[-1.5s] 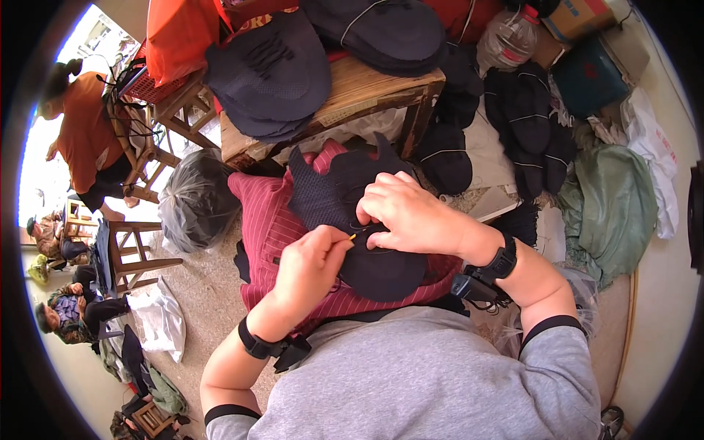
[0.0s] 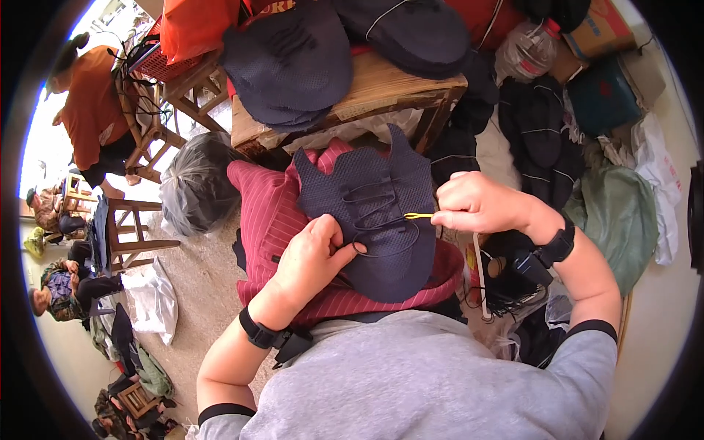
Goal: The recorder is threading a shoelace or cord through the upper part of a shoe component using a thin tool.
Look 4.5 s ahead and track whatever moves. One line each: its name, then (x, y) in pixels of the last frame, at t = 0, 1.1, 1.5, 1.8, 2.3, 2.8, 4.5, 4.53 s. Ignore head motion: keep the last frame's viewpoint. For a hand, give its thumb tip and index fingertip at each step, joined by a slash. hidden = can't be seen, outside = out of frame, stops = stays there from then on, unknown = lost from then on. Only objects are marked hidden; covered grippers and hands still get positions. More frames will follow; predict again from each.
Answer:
yellow lacing needle: (424, 216) (474, 126) (436, 162) (458, 146) (410, 210) (408, 216) (348, 250) (346, 250)
thin black lace cord: (378, 222) (392, 205) (381, 207) (384, 207) (375, 205) (371, 205) (375, 217) (376, 217)
left hand: (360, 251)/(333, 244) (335, 246)/(334, 228) (343, 251)/(341, 234) (359, 254)/(345, 233) (357, 258)/(382, 232) (349, 265)/(381, 235) (340, 266)/(318, 271) (336, 266)/(316, 273)
right hand: (434, 227)/(451, 222) (470, 139)/(458, 143) (444, 168)/(433, 175) (463, 154)/(452, 164) (422, 213)/(421, 213) (417, 218)/(418, 217) (394, 186)/(403, 222) (393, 186)/(403, 222)

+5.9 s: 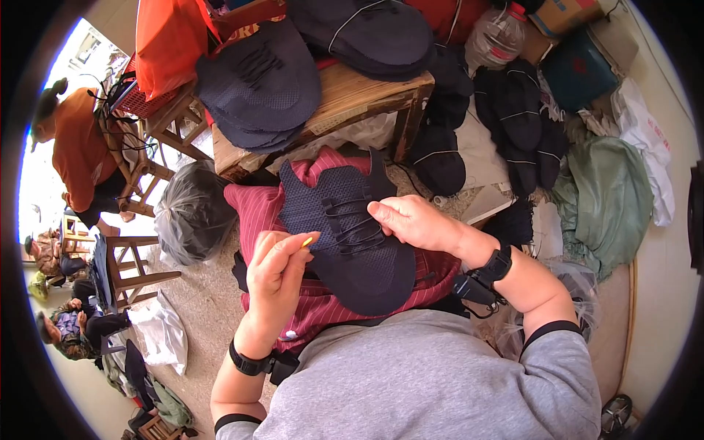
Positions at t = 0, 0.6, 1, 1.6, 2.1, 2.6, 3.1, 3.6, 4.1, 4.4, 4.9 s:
yellow lacing needle: (307, 242) (312, 228) (321, 228) (326, 227) (329, 226) (339, 223) (368, 206) (358, 179) (372, 171) (360, 180) (377, 176)
thin black lace cord: (352, 227) (355, 222) (352, 225) (346, 226) (352, 229) (356, 233) (356, 225) (356, 227) (360, 221) (358, 220) (363, 207)
left hand: (301, 246)/(312, 234) (302, 238)/(302, 230) (311, 238)/(308, 233) (317, 235)/(315, 231) (334, 235)/(329, 210) (340, 247)/(330, 208) (348, 252)/(326, 207) (349, 255)/(323, 207) (321, 220)/(299, 189) (314, 227)/(298, 195) (346, 240)/(355, 215)
right hand: (367, 209)/(389, 231) (373, 222)/(393, 229) (370, 230)/(359, 203) (360, 218)/(354, 210) (358, 214)/(357, 208) (357, 223)/(376, 211) (380, 209)/(386, 208) (357, 193)/(349, 196) (375, 181)/(370, 176) (368, 200)/(374, 188) (376, 192)/(377, 194)

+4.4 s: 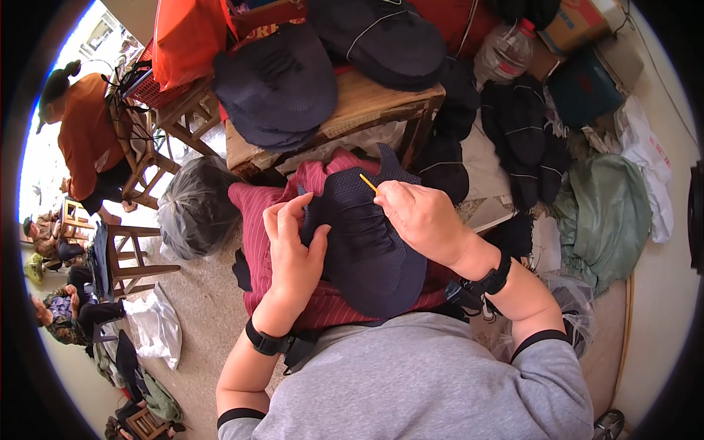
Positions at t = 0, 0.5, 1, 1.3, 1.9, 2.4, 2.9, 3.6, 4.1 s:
yellow lacing needle: (371, 185) (387, 182) (399, 184) (403, 182) (387, 196) (390, 206) (371, 203) (360, 208) (368, 207)
thin black lace cord: (366, 223) (372, 211) (379, 210) (380, 209) (381, 214) (381, 216) (378, 223) stops
left hand: (322, 228)/(308, 195) (353, 243)/(364, 218) unknown
right hand: (377, 204)/(384, 193) (384, 197)/(386, 200) (391, 194)/(392, 203) (397, 195)/(397, 202) (405, 214)/(408, 205) (412, 219)/(412, 210) (392, 201)/(391, 194) (379, 177)/(376, 194) (378, 176)/(379, 198)

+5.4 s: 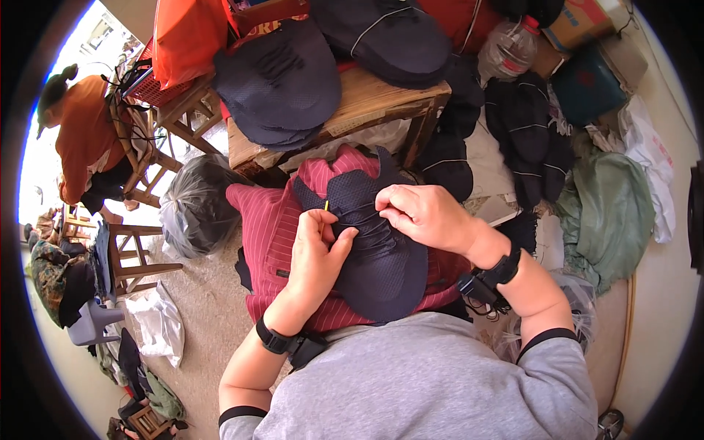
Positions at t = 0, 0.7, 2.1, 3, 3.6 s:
navy mesh shoe upper: (371, 238) (371, 238) (370, 238) (375, 236) (378, 222)
yellow lacing needle: (326, 209) (328, 209) (326, 226) (323, 221) (339, 222)
left hand: (350, 232)/(330, 219) (351, 231)/(331, 220) (341, 238)/(337, 232) (345, 235)/(336, 227) (346, 236)/(346, 234)
right hand: (387, 212)/(387, 202) (395, 204)/(395, 199) (380, 195)/(388, 194) (384, 209)/(399, 191) (403, 240)/(398, 230)

